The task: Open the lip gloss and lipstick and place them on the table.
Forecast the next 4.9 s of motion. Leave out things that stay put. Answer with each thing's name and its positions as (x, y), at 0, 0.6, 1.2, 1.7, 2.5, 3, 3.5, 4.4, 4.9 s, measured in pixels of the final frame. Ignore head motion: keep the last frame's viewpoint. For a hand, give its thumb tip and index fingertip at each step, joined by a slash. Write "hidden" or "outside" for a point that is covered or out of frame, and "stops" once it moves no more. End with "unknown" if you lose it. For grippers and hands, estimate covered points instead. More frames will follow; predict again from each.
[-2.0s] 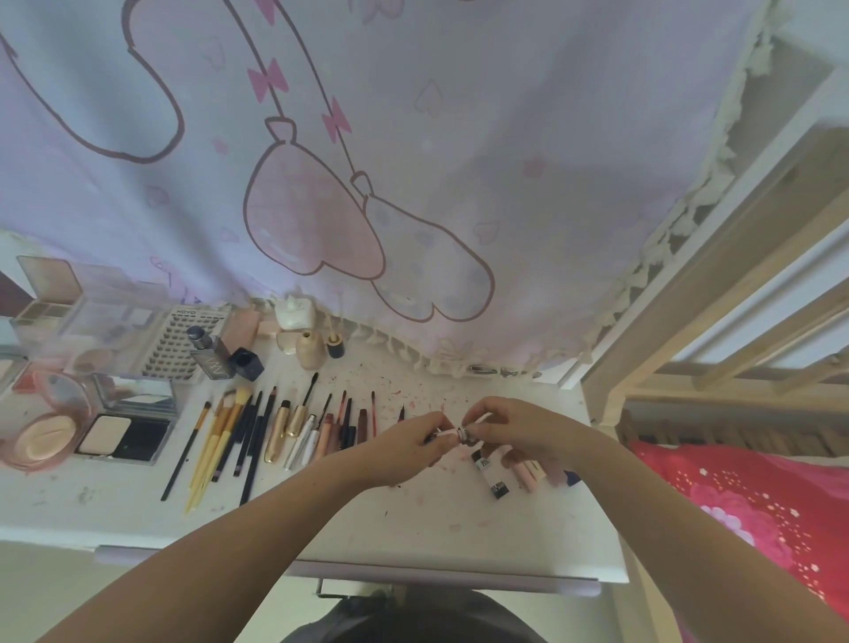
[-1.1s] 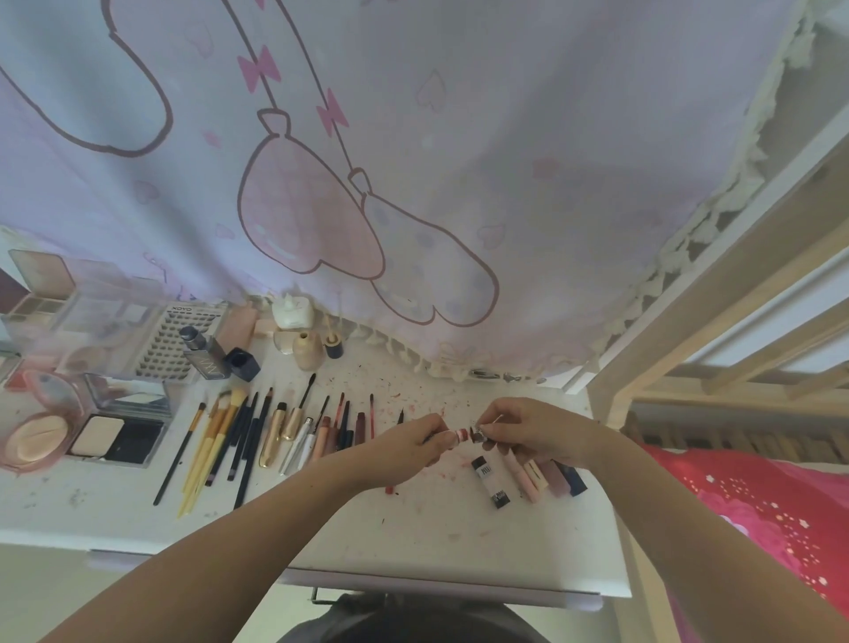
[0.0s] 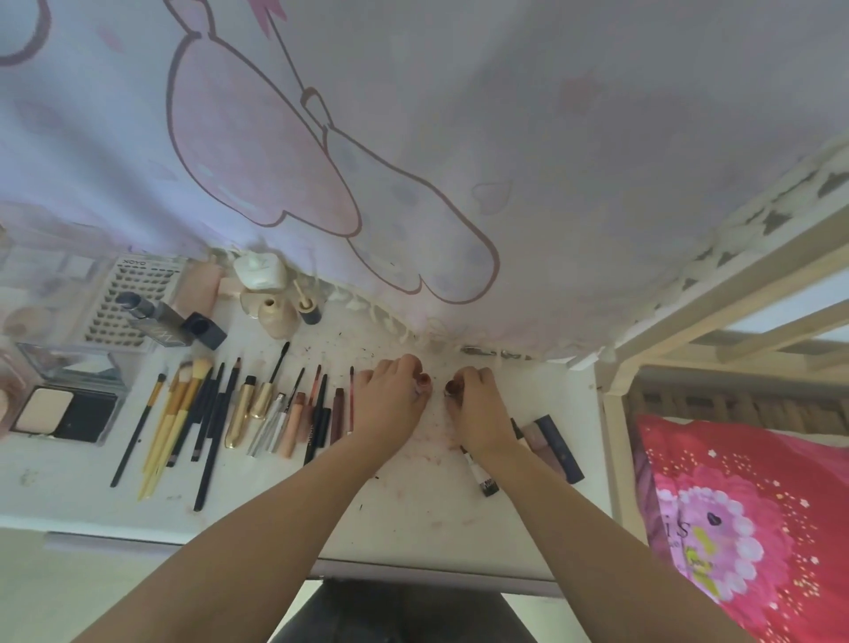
red lip gloss tube with white label: (475, 468) (445, 472) (433, 475) (427, 481) (416, 426) stops
black lip gloss cap with wand: (488, 487) (473, 482) (453, 476) (447, 483) (448, 424) (441, 428) stops
pale pink lipstick: (514, 481) (514, 481) (514, 481) (514, 481) (514, 481) hidden hidden (467, 472) (454, 473)
left hand: (427, 375)/(420, 368) (444, 462)/(437, 465) (435, 470)/(427, 478) (426, 481)/(419, 483) (422, 417)/(420, 405) (416, 429)/(409, 401) (486, 465)/(479, 465) (463, 471)/(457, 482) (450, 468)/(449, 486)
right hand: (448, 389)/(455, 378) (446, 433)/(454, 445) (442, 442)/(449, 477) (439, 459)/(440, 484) (442, 427)/(445, 419) (481, 418)/(475, 402) (483, 436)/(494, 438) (479, 461)/(485, 469) (463, 469)/(463, 469)

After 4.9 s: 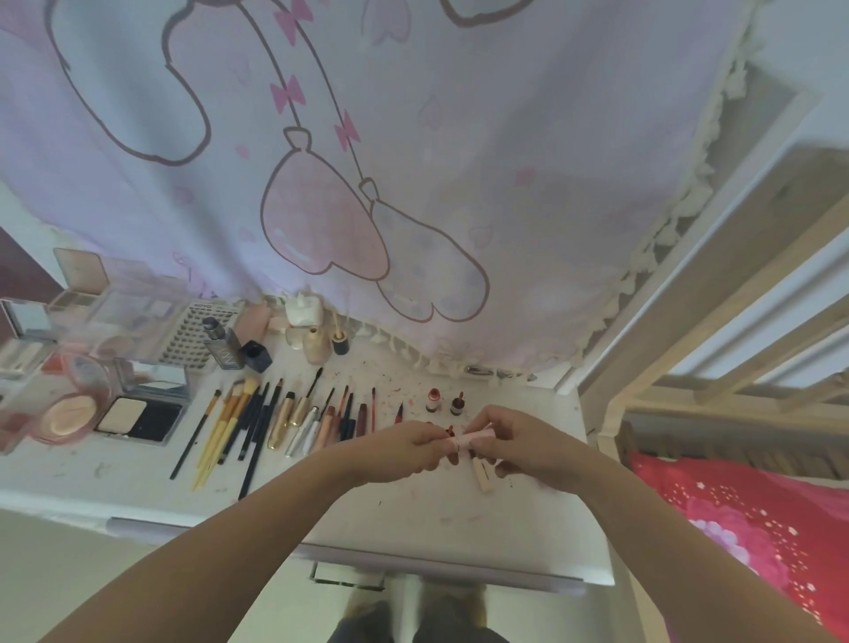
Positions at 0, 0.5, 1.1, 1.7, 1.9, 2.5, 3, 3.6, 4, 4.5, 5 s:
pale pink lipstick: (460, 441) (443, 443) (411, 452) (417, 457) stops
pale pink lipstick cap: (480, 436) (464, 438) (444, 457) (437, 466) stops
peach lip gloss tube: (483, 476) (483, 476) (483, 476) (470, 462) (466, 458) (485, 495) (540, 484) (538, 471) (519, 477) (495, 424) (488, 417)
square black gloss cap with wand: (456, 453) (456, 453) (456, 453) (456, 453) (454, 452) (500, 481) (541, 477) (545, 467) (569, 451) (507, 413) (499, 413)
left hand: (458, 438)/(456, 460) (439, 438)/(429, 466) (409, 461)/(411, 450) (419, 457)/(419, 446) (414, 468)/(412, 434) (494, 494)/(484, 490) (525, 476)/(525, 487) (523, 466)/(524, 470) (510, 477)/(510, 490) (492, 424)/(489, 425) (488, 420)/(474, 412)
right hand: (467, 442)/(467, 442) (467, 433)/(476, 446) (440, 454)/(440, 462) (436, 463)/(439, 452) (466, 452)/(467, 440) (483, 486)/(483, 490) (540, 465)/(537, 473) (544, 456)/(540, 464) (569, 450)/(564, 444) (507, 415)/(504, 406) (511, 416)/(505, 393)

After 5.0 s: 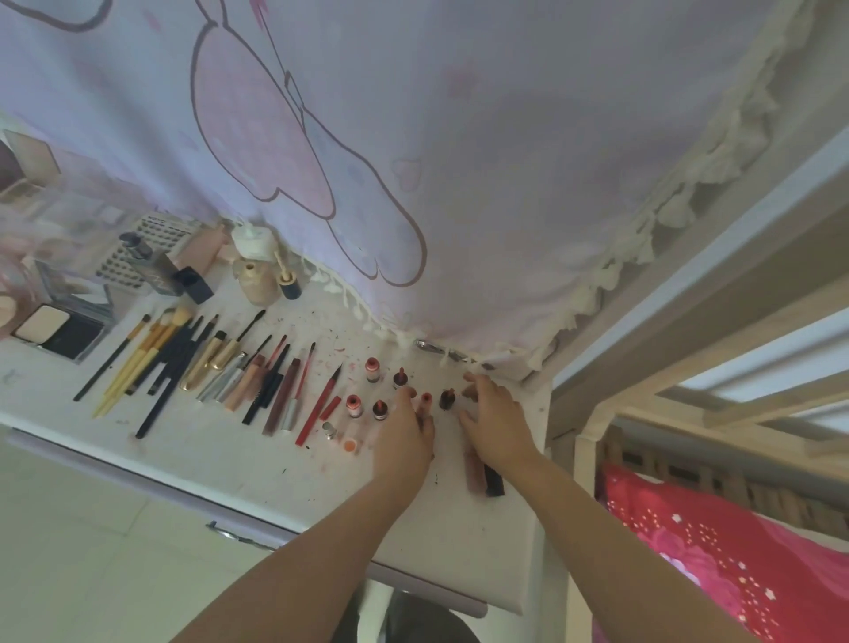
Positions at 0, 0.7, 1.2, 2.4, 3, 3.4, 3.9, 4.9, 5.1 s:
dusty rose lip gloss tube: (475, 473) (462, 448) (449, 474) (434, 507) (399, 485) (404, 454) (400, 442) stops
dusty rose gloss cap with wand: hidden hidden (462, 462) (461, 498) (481, 466) (455, 442) (436, 435) (428, 440) (428, 440)
navy lipstick: (494, 483) (494, 483) (494, 483) (494, 483) (494, 483) (494, 483) (494, 483) (482, 495) (483, 551)
navy lipstick cap: (489, 434) (489, 434) (489, 434) (489, 434) (489, 434) (489, 434) (489, 434) (508, 494) (516, 556)
left hand: (427, 405)/(417, 393) (475, 466)/(453, 447) (445, 467)/(441, 455) (437, 463)/(431, 513) (412, 493)/(414, 482) (416, 450)/(412, 447) (408, 438)/(404, 438) (496, 494)/(482, 507) (499, 549)/(484, 557)
right hand: (458, 404)/(461, 377) (455, 428)/(468, 435) (451, 430)/(444, 470) (447, 473)/(453, 505) (478, 456)/(462, 463) (449, 433)/(446, 433) (428, 435)/(431, 431) (486, 458)/(498, 481) (492, 525)/(501, 564)

